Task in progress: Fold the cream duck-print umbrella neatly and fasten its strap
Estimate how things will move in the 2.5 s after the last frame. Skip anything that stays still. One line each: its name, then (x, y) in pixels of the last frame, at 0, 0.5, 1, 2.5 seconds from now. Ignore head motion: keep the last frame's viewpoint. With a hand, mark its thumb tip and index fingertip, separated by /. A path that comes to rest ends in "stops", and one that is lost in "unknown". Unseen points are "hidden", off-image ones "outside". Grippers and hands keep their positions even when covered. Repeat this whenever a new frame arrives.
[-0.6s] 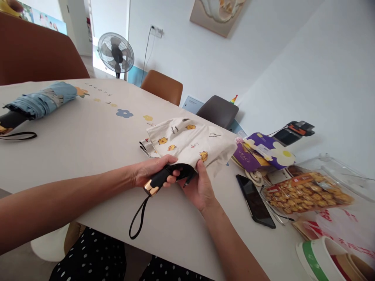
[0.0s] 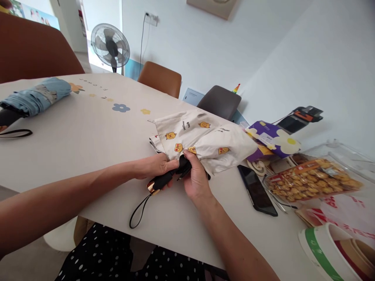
cream duck-print umbrella: (196, 145) (214, 145) (214, 146) (180, 126)
left hand: (182, 164)/(173, 181) (180, 171)/(178, 163) (177, 168)/(174, 165) (177, 156)/(168, 156)
right hand: (186, 151)/(185, 151) (194, 147)/(189, 143) (195, 150)/(195, 139) (187, 154)/(186, 153)

